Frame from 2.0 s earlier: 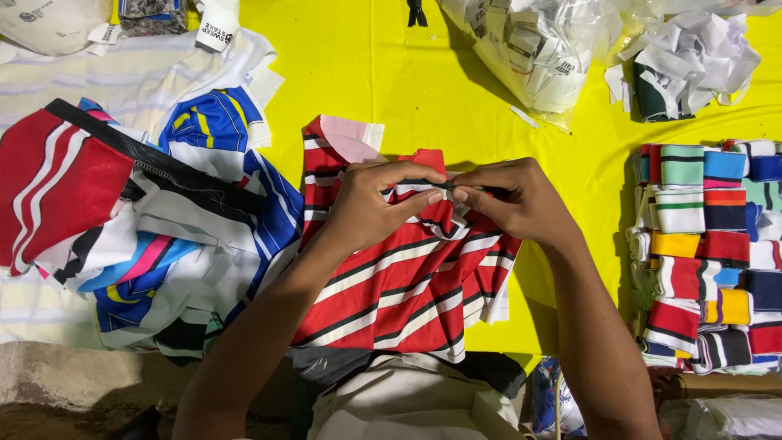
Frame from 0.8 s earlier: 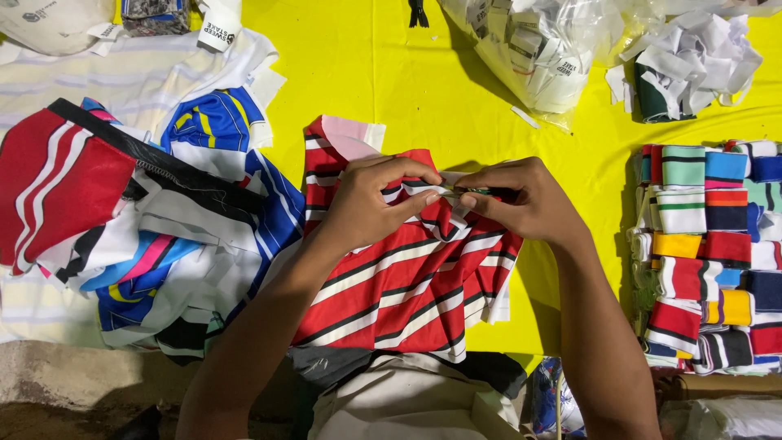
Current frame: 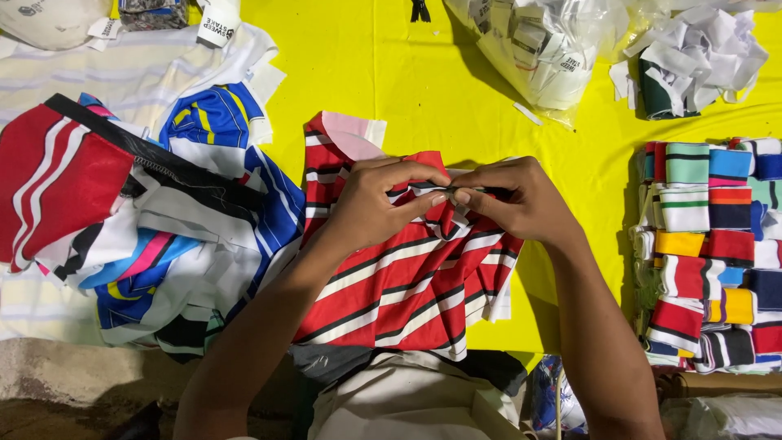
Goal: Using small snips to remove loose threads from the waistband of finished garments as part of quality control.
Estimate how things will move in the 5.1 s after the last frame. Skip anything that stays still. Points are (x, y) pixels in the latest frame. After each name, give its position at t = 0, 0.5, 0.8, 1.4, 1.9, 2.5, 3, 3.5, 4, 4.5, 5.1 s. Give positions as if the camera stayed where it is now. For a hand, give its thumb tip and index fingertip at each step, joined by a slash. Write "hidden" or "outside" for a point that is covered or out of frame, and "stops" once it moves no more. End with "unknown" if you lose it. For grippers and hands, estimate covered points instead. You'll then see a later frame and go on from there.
small red and black thread snips: (474, 189) (475, 190) (477, 189) (485, 171) (505, 160) (510, 147) (510, 146) (482, 185) (481, 187) stops
left hand: (443, 197)/(452, 178) (442, 197)/(450, 179) (442, 198)/(449, 180) (433, 198)/(450, 186) (421, 184)/(414, 185) (408, 175)/(446, 189) (434, 195)/(442, 186) (433, 185)/(440, 170) (437, 192)/(443, 176) (438, 194)/(444, 178) (439, 198)/(449, 181)
right hand: (459, 192)/(439, 186) (457, 192)/(438, 184) (461, 191)/(444, 185) (454, 190)/(445, 173) (464, 186)/(462, 163) (476, 169)/(474, 151) (480, 146)/(474, 134) (470, 188)/(448, 184) (468, 186)/(447, 186) (465, 188)/(444, 189) (455, 187)/(440, 192)

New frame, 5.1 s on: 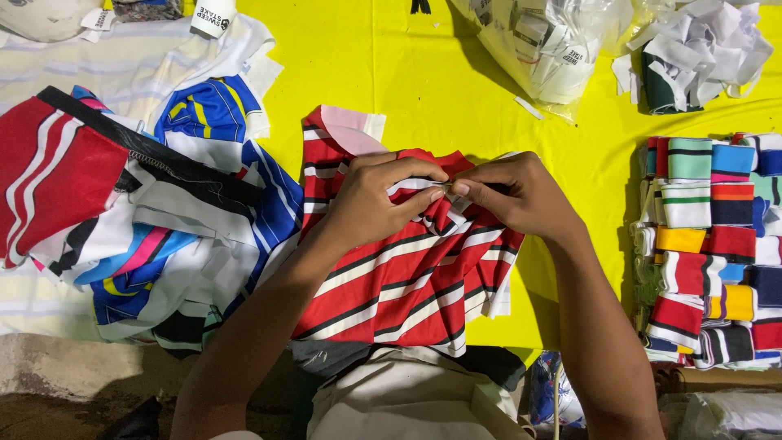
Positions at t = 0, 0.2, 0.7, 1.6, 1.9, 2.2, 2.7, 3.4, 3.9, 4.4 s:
small red and black thread snips: (477, 185) (477, 184) (480, 186) (489, 165) (483, 172) (501, 166) (503, 151) (500, 175) (486, 182) (485, 182)
left hand: (440, 193)/(450, 176) (440, 194)/(450, 177) (440, 193)/(451, 178) (424, 192)/(439, 179) (424, 192)/(437, 174) (426, 188)/(421, 178) (419, 172)/(446, 185) (437, 189)/(440, 180) (434, 184)/(438, 171) (436, 184)/(443, 166)
right hand: (455, 182)/(440, 186) (455, 183)/(440, 187) (457, 187)/(443, 193) (454, 189)/(447, 176) (450, 201)/(453, 190) (473, 184)/(474, 182) (474, 167)/(472, 161) (481, 175)/(454, 171) (472, 188)/(450, 179) (467, 187)/(444, 179)

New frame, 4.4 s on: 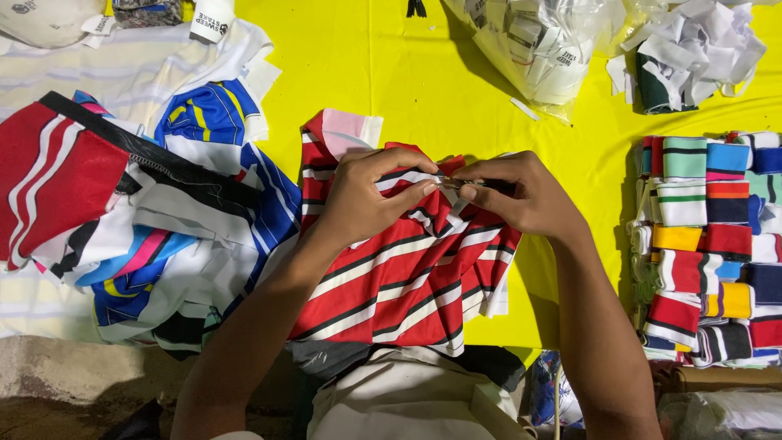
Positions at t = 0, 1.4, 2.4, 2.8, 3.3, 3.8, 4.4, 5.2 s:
small red and black thread snips: (480, 182) (477, 184) (468, 186) (465, 188) (465, 187) (490, 157) (505, 159) (504, 145)
left hand: (432, 185)/(439, 167) (437, 189)/(443, 170) (433, 195)/(447, 173) (435, 198)/(449, 174) (436, 198)/(448, 172) (422, 194)/(445, 193) (410, 170)/(417, 167) (420, 179)/(437, 186)
right hand: (462, 187)/(440, 179) (454, 182)/(435, 178) (456, 193)/(438, 185) (453, 194)/(438, 191) (453, 191)/(438, 194) (461, 175)/(443, 163) (470, 181)/(468, 170) (471, 156)/(467, 147)

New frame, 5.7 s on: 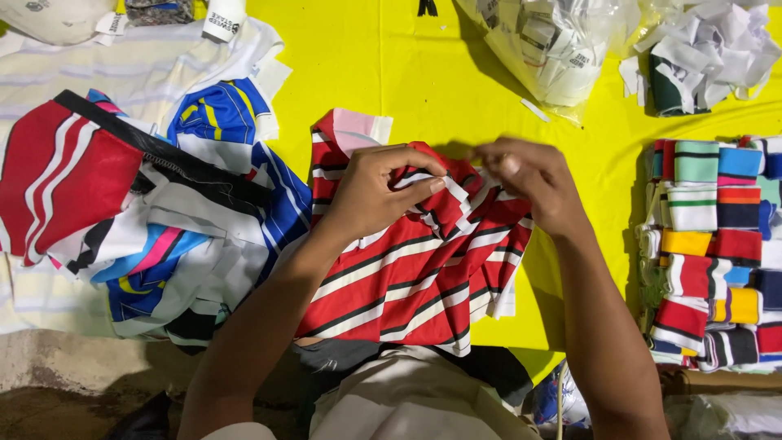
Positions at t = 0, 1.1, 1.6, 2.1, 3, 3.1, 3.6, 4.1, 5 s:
small red and black thread snips: (499, 165) (487, 183) (485, 184) (488, 182) (486, 188) (486, 188) (491, 188) (519, 152) (511, 158)
left hand: (442, 181)/(448, 171) (443, 182)/(449, 167) (444, 184)/(451, 166) (441, 183)/(454, 166) (444, 192)/(459, 176) (444, 192)/(459, 176) (444, 193)/(461, 175) (433, 191)/(458, 181) (436, 179)/(422, 172)
right hand: (502, 157)/(473, 152) (468, 181)/(445, 177) (466, 180)/(447, 181) (470, 179)/(451, 176) (465, 189)/(448, 186) (465, 190)/(449, 188) (467, 190)/(450, 191) (485, 179)/(468, 174) (480, 175)/(478, 164)

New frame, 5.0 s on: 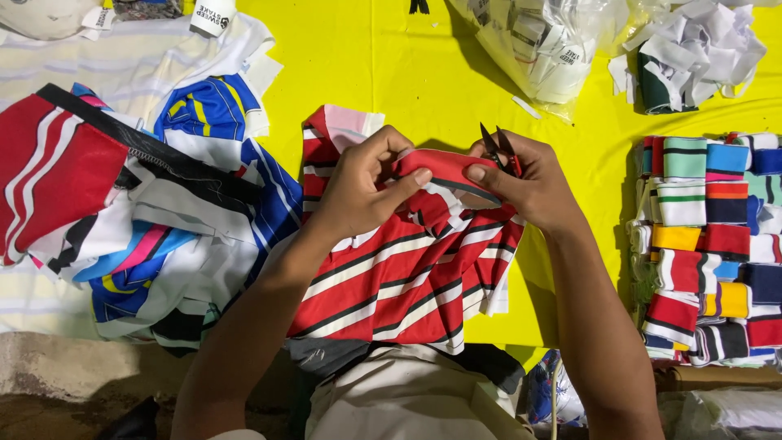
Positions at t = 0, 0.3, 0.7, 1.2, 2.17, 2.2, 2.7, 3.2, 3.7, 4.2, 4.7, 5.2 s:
small red and black thread snips: (502, 154) (503, 146) (508, 143) (482, 180) (480, 182) (480, 182) (479, 182) (485, 181) (480, 165) (494, 159) (498, 150) (497, 146)
left hand: (427, 174)/(413, 167) (417, 165)/(434, 149) (432, 179)/(441, 166) (428, 178)/(437, 163) (436, 186)/(446, 169) (437, 185)/(446, 169) (436, 187)/(446, 166) (434, 184)/(445, 166) (433, 189)/(457, 178) (415, 165)/(411, 171) (416, 156)/(428, 167) (413, 166)/(444, 179)
right hand: (471, 171)/(470, 160) (474, 162)/(472, 154) (484, 146)/(480, 120) (461, 183)/(444, 181) (455, 182)/(439, 190) (455, 182)/(439, 190) (456, 181)/(441, 188) (459, 177)/(446, 188) (452, 181)/(444, 167) (470, 177)/(472, 176) (474, 165)/(470, 164) (477, 157)/(469, 158)

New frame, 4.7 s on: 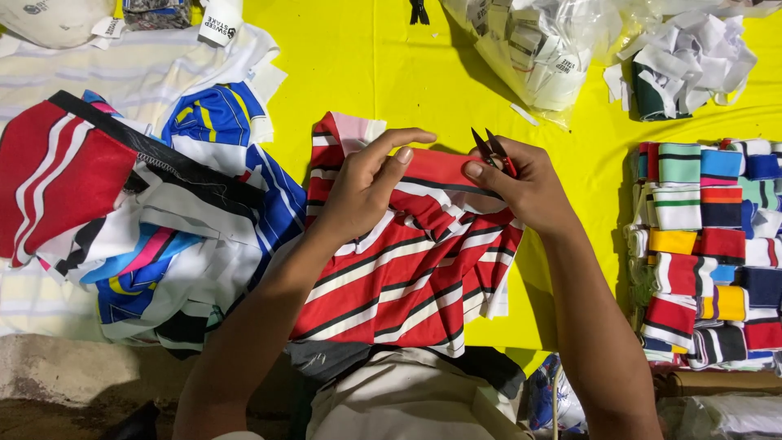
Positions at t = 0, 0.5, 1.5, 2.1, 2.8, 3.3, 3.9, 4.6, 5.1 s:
small red and black thread snips: (496, 155) (495, 152) (480, 185) (475, 187) (478, 186) (479, 187) (479, 189) (475, 188) (482, 187)
left hand: (417, 161)/(428, 172) (414, 171)/(444, 183) (433, 179)/(440, 163) (436, 186)/(445, 170) (438, 188)/(448, 171) (431, 187)/(448, 171) (435, 196)/(452, 178) (418, 185)/(445, 168) (436, 182)/(441, 173)
right hand: (474, 170)/(470, 170) (476, 162)/(468, 163) (473, 185)/(445, 182) (468, 184)/(444, 190) (463, 185)/(441, 187) (465, 187)/(443, 191) (458, 191)/(439, 197) (464, 188)/(444, 191) (469, 186)/(445, 190)

